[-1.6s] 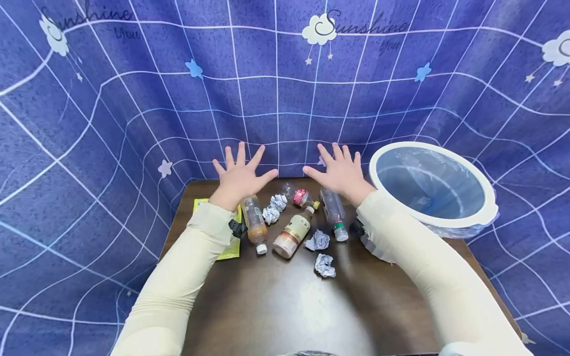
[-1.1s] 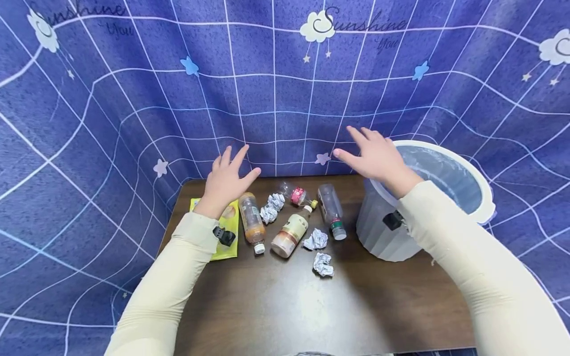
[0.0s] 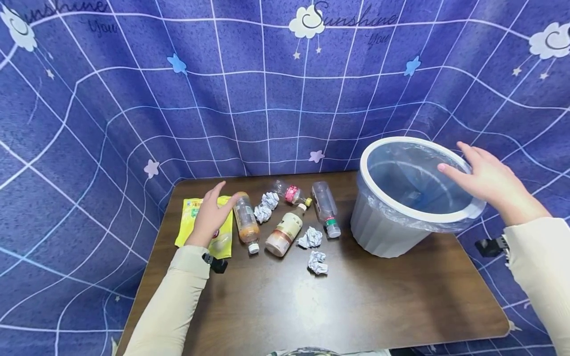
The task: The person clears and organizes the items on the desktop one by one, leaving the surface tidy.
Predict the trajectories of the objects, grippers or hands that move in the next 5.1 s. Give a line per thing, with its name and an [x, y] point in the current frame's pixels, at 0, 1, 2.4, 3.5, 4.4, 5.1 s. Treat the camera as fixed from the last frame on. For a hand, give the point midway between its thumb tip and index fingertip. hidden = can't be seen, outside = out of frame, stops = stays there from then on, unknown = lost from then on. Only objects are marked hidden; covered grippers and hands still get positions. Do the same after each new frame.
yellow Lay's chip bag: [208, 229] [208, 229] [215, 226] [208, 215] [212, 184] [224, 169]
left hand: [223, 188] [173, 215] [184, 229] [178, 217] [181, 188] [192, 171]
right hand: [445, 152] [461, 169] stops

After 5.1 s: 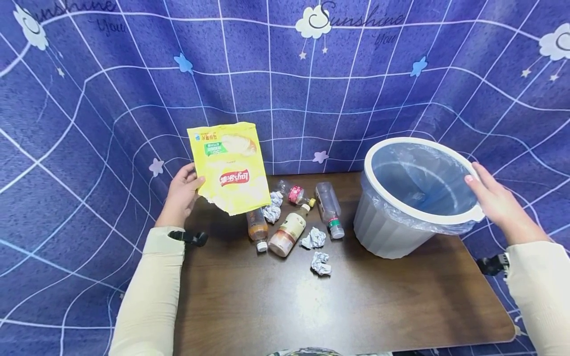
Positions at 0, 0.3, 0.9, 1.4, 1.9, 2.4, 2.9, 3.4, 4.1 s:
yellow Lay's chip bag: [230, 168] [237, 162] [261, 144] [283, 128] [313, 118] [346, 115] [385, 117] [413, 124] [403, 190]
left hand: [197, 170] [204, 164] [225, 147] [246, 132] [275, 121] [306, 119] [342, 119] [372, 125] [363, 121]

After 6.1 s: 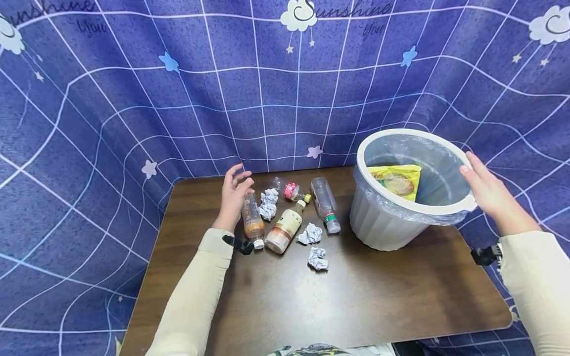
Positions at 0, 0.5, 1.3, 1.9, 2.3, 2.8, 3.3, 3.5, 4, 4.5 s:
orange-labeled plastic bottle: [252, 219] [252, 219] [250, 215] [248, 215] [246, 217] [239, 204] [244, 191] [250, 185] [262, 174] [271, 162]
left hand: [241, 172] [233, 188] [237, 205] [242, 208] [241, 208] [233, 196] [236, 181] [241, 176] [253, 164] [263, 150]

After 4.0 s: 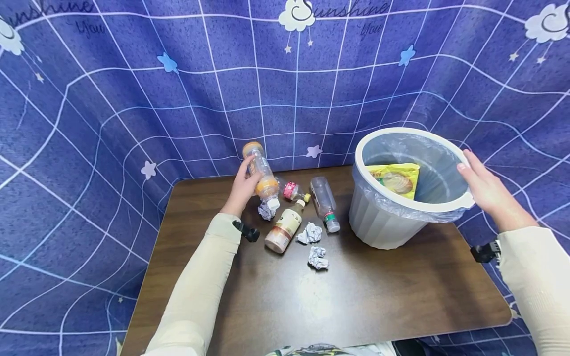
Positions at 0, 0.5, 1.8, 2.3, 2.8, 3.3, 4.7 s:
orange-labeled plastic bottle: [261, 173] [270, 160] [325, 128] [360, 126] [388, 129] [403, 141] [403, 189]
left hand: [252, 164] [262, 150] [316, 115] [353, 113] [385, 118] [392, 115] [290, 139]

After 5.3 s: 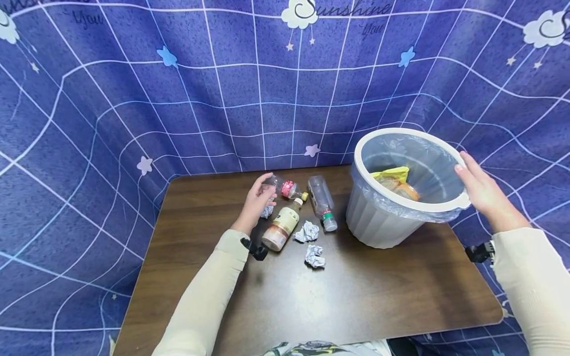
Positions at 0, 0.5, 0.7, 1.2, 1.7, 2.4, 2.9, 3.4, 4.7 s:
cream-labeled plastic bottle: [282, 226] [282, 226] [282, 226] [284, 226] [284, 225] [285, 205] [291, 188] [301, 170] [339, 134]
left hand: [268, 181] [269, 206] [271, 211] [277, 220] [276, 219] [275, 200] [282, 183] [291, 166] [327, 131]

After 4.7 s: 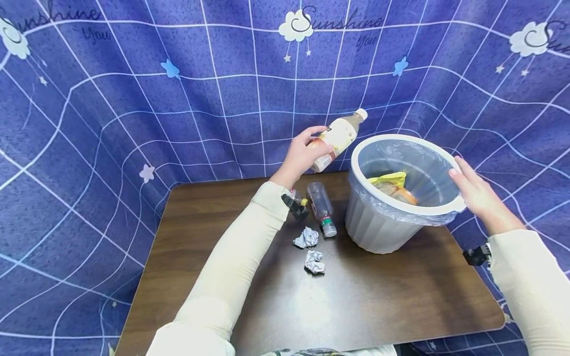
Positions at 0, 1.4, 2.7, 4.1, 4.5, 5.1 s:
cream-labeled plastic bottle: [336, 140] [387, 185] stops
clear bottle with green label: [322, 208] [322, 208] [322, 208] [322, 206] [322, 206] [323, 194]
left hand: [324, 137] [344, 127] [315, 190] [319, 207] [321, 208] [319, 195]

